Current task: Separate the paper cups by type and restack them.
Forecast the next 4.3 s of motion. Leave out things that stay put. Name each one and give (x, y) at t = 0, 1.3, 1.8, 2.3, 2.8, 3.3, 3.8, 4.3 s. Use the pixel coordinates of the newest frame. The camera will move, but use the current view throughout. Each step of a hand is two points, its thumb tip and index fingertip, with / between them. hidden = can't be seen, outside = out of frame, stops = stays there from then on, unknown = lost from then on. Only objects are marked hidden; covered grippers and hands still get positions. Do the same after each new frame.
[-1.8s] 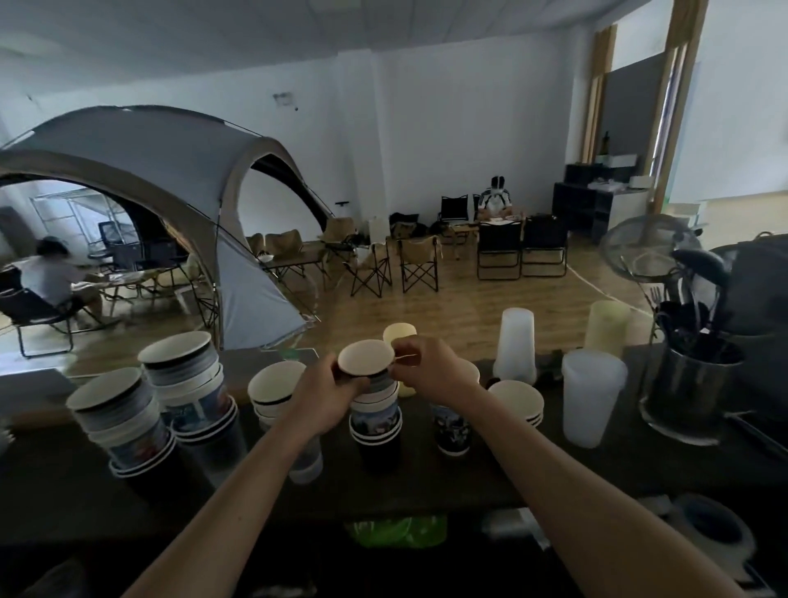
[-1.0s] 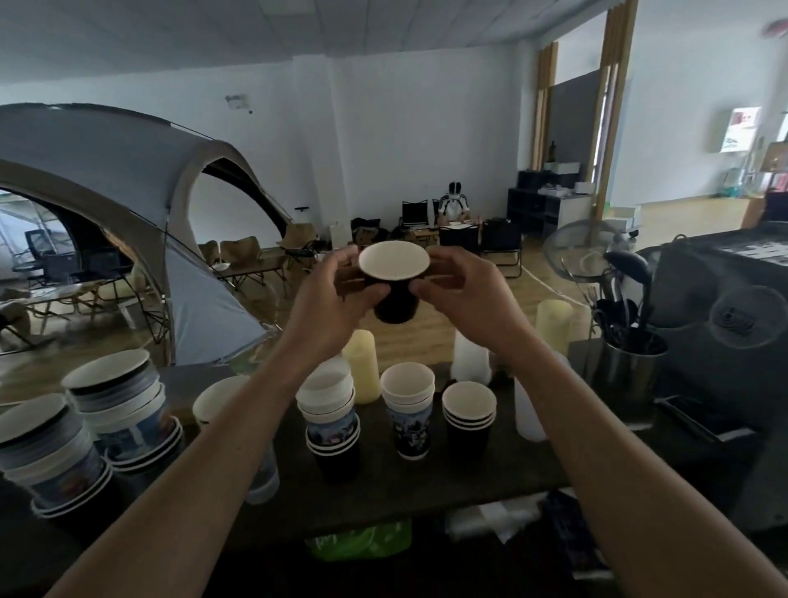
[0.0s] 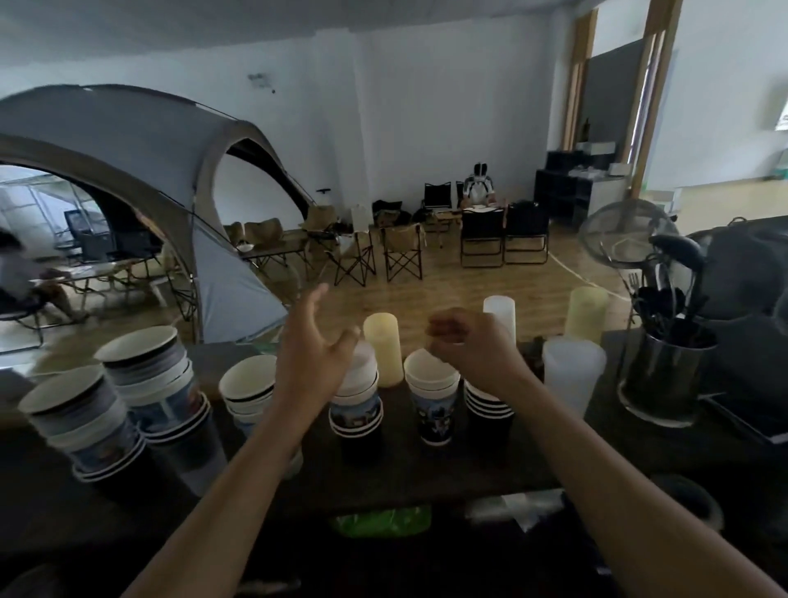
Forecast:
frosted plastic cup: (357, 369) (454, 247) (577, 320) (578, 349) stops
printed paper cups: (355, 406) (355, 406) (355, 406) (355, 406) (352, 400) (393, 291) (427, 359) (427, 359)
left hand: (358, 325)/(324, 284) (458, 232)/(434, 199) (586, 329)/(568, 293) (432, 318)/(416, 291) (381, 408)/(345, 358) (417, 281)/(375, 236) (425, 356)/(395, 305) (367, 443)/(350, 384)
right hand: (429, 347)/(429, 324) (486, 237)/(491, 207) (616, 322)/(618, 294) (500, 313)/(491, 299) (363, 406)/(364, 381) (415, 281)/(413, 252) (467, 339)/(467, 308) (382, 450)/(375, 409)

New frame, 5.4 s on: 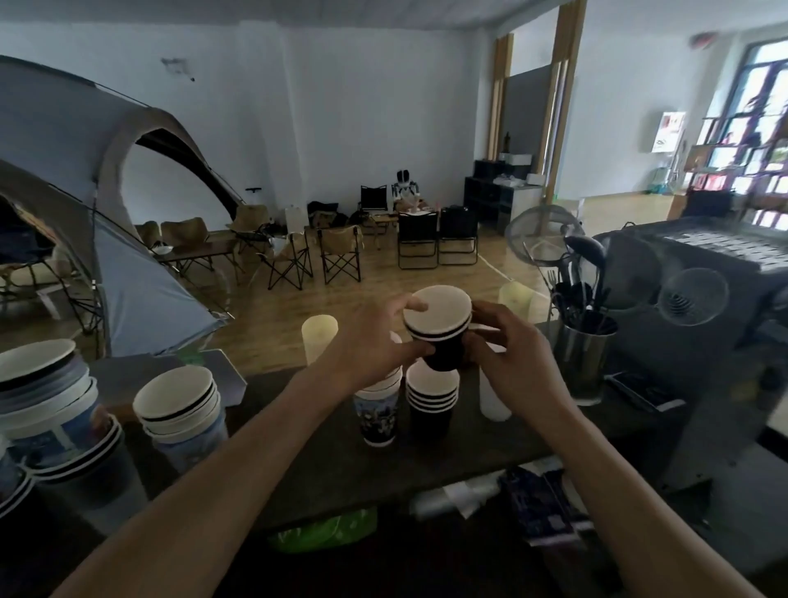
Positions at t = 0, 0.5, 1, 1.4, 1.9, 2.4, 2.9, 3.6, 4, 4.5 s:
pair of black paper cups: (438, 325) (436, 363) (428, 369) (422, 374) (422, 374) (422, 374) (422, 374) hidden hidden hidden
pair of black paper cups: (174, 395) (174, 395) (174, 395) (179, 395) (258, 386) (267, 374) (359, 295) (433, 360) stops
printed paper cups: (190, 439) (190, 439) (182, 440) (176, 441) (244, 426) (266, 421) (279, 390) (304, 402) (296, 412) (297, 306)
frosted plastic cup: hidden hidden hidden (184, 484) (241, 471) (262, 464) (277, 451) (308, 459) (307, 468) (295, 446)
left hand: (434, 345)/(425, 301) (430, 368)/(421, 346) (277, 387)/(260, 354) (177, 452)/(121, 398) (266, 427)/(237, 377) (289, 421)/(255, 380) (300, 406)/(269, 359) (332, 422)/(303, 371) (323, 454)/(302, 401) (308, 460)/(291, 411)
right hand: (469, 337)/(464, 306) (459, 378)/(453, 353) (352, 345)/(351, 305) (175, 420)/(206, 354) (233, 420)/(252, 366) (231, 389)/(244, 338) (328, 287)/(343, 244) (386, 338)/(399, 288) (275, 434)/(271, 375) (280, 287)/(283, 230)

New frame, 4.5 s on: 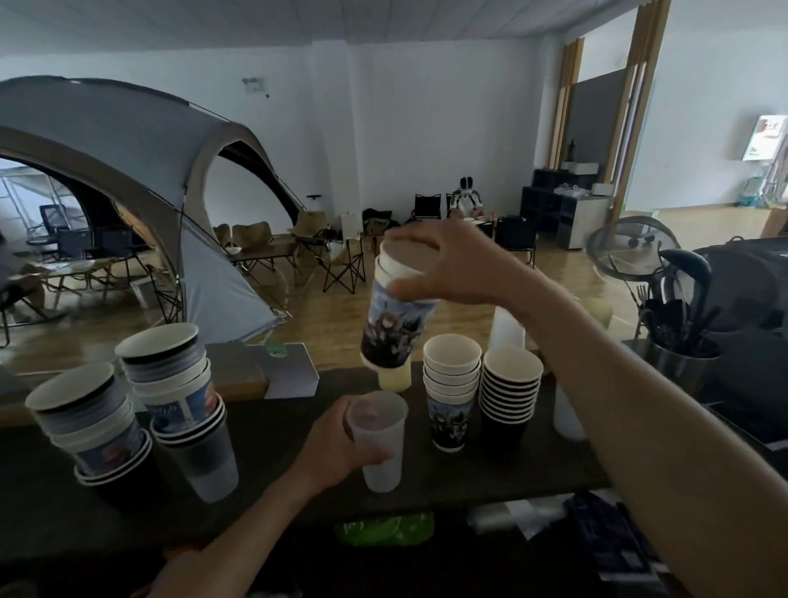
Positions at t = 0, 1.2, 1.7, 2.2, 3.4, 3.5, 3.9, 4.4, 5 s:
printed paper cups: (399, 306) (456, 340) stops
frosted plastic cup: (379, 440) (390, 332) (586, 278) (610, 311) (588, 356) stops
black paper cup: (158, 344) (158, 344) (158, 344) (158, 344) (158, 344) (158, 344) (165, 344) (251, 329) (352, 318)
frosted plastic cup: (165, 366) (165, 366) (165, 366) (165, 366) (165, 366) (167, 367) (174, 368) (259, 350) (358, 339)
blue printed paper cups: (179, 403) (179, 403) (179, 403) (179, 403) (179, 403) (180, 403) (186, 401) (268, 383) (360, 372)
pair of black paper cups: (193, 438) (193, 438) hidden hidden hidden hidden (196, 438) (276, 414) (360, 407)
frosted plastic cup: (211, 476) (211, 476) (211, 476) (211, 476) (211, 476) (211, 476) (211, 473) (289, 453) (365, 443)
left hand: (390, 456)/(374, 407) (407, 338)/(387, 298) (558, 272)/(553, 235) (568, 303)/(583, 261) (342, 329)/(340, 287) (261, 357)/(255, 310) (165, 426)/(97, 350) (275, 425)/(244, 371) (341, 376)/(307, 319)
right hand: (387, 287)/(388, 234) (419, 289)/(419, 259) (603, 253)/(612, 226) (618, 297)/(636, 265) (399, 319)/(401, 253) (325, 341)/(322, 271) (188, 414)/(213, 328) (267, 423)/(275, 381) (366, 386)/(392, 333)

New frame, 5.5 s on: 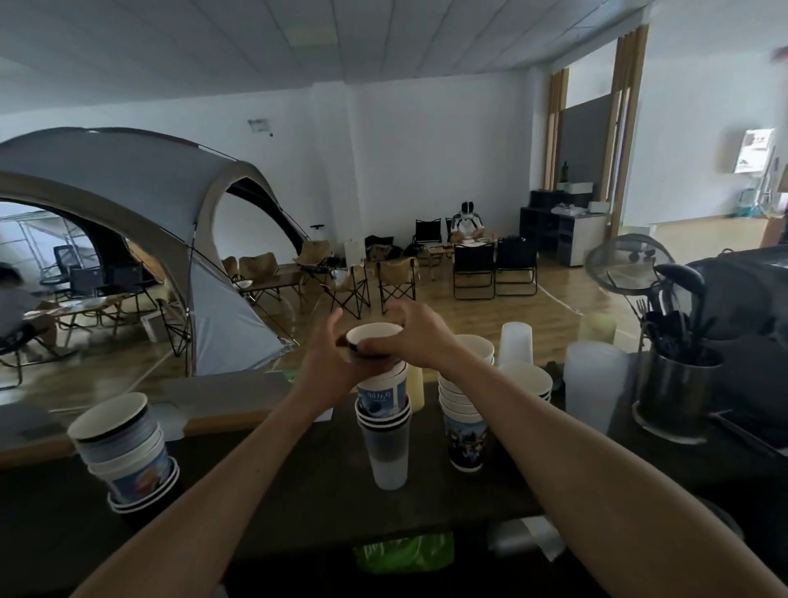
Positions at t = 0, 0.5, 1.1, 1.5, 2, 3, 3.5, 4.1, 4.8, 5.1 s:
black paper cup: (374, 340) (487, 275) (525, 375) stops
frosted plastic cup: (378, 364) (377, 350) (380, 352) (381, 353) (381, 336) (614, 307) (592, 344) (605, 351) stops
blue printed paper cups: (382, 392) (381, 390) (384, 392) (385, 393) (385, 395) (384, 378) (384, 379) (380, 378) (470, 312) (462, 340)
left hand: (396, 365)/(339, 308) (400, 352)/(355, 304) (397, 372)/(354, 314) (388, 386)/(352, 338) (397, 395)/(361, 352) (391, 380)/(377, 347) (398, 382)/(369, 346) (411, 431)/(389, 394) (407, 434)/(382, 388) (403, 446)/(387, 394)
right hand: (357, 344)/(390, 299) (473, 260)/(499, 231) (512, 362)/(530, 327) (387, 364)/(399, 316) (360, 344)/(379, 294) (588, 289)/(617, 259) (562, 351)/(597, 311) (362, 395)/(376, 345) (455, 315)/(470, 258) (441, 359)/(459, 306)

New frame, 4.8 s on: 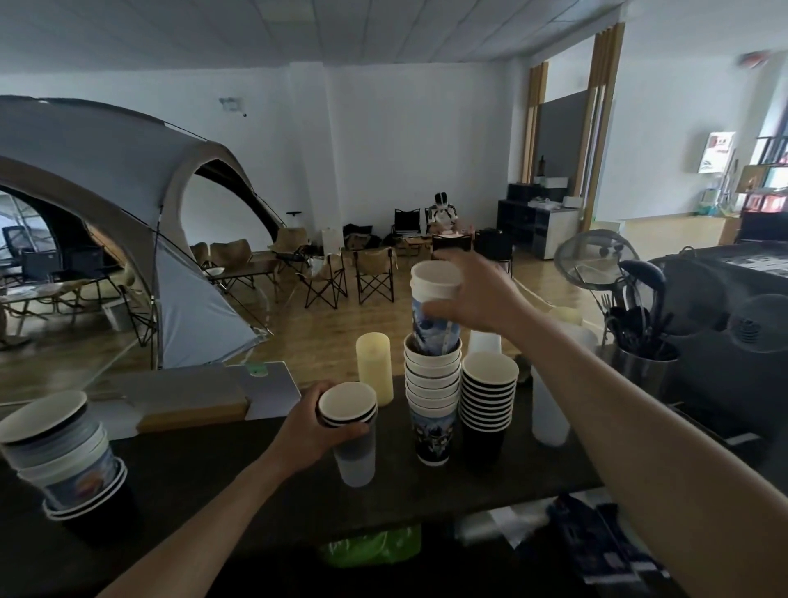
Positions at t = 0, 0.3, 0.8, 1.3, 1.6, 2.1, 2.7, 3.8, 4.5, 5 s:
blue printed paper cups: (436, 306) (428, 334) stops
pair of black paper cups: (348, 409) (349, 411) (342, 416) (393, 272) (512, 303) (488, 361) stops
frosted plastic cup: (355, 459) (356, 461) (355, 468) (349, 438) (362, 426) (376, 425) (571, 267) (565, 345) stops
black paper cup: (42, 419) (42, 419) (42, 419) (42, 419) hidden hidden hidden hidden (14, 428) (36, 422)
pair of black paper cups: (96, 513) (96, 513) (96, 513) (96, 513) (96, 513) (96, 513) hidden hidden (56, 528) (72, 522)
left hand: (369, 431)/(346, 384) (365, 443)/(351, 390) (361, 466)/(346, 426) (357, 465)/(351, 406) (375, 449)/(367, 395) (393, 448)/(384, 393) (588, 283)/(533, 207) (521, 288)/(509, 239) (69, 452)/(10, 436) outside/(62, 447)
right hand: (420, 309)/(437, 251) (404, 355)/(426, 300) (324, 434)/(334, 386) (374, 274)/(386, 215) (497, 305)/(511, 262) (480, 371)/(489, 317) (604, 243)/(611, 205) (533, 262)/(522, 237) (152, 429)/(170, 378) (104, 423)/(92, 459)

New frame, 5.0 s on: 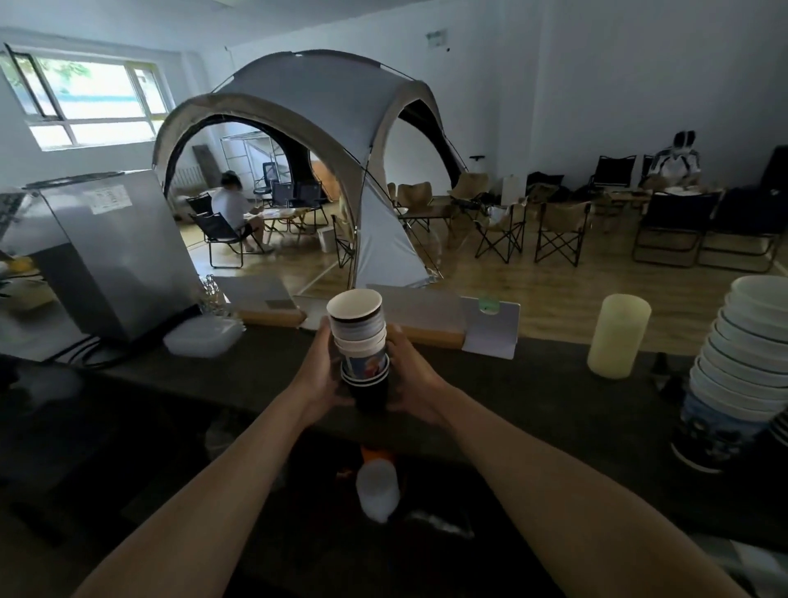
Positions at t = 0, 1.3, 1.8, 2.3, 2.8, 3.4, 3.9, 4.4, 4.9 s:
black paper cup: (355, 308) (643, 329) outside outside stops
frosted plastic cup: (358, 330) (653, 365) (688, 351) (683, 348) (670, 351) (678, 321) outside outside outside
blue printed paper cups: (363, 358) (644, 398) (661, 402) (661, 400) (641, 391) (634, 382) (629, 381) (642, 382) (642, 381)
pair of black paper cups: (367, 391) (631, 436) (631, 436) (631, 436) (635, 431) (627, 430) (628, 435) (640, 428) (638, 437)
left hand: (330, 314)/(365, 332) (667, 376)/(610, 319) (691, 386)/(625, 324) (682, 387)/(624, 322) (662, 417)/(614, 356) (651, 413)/(606, 363) (629, 418)/(605, 370) (653, 449)/(617, 373) (657, 453)/(624, 379)
right hand: (395, 322)/(374, 347) (620, 342)/(631, 319) outside outside (611, 374)/(602, 307) (630, 334)/(606, 273) outside outside outside

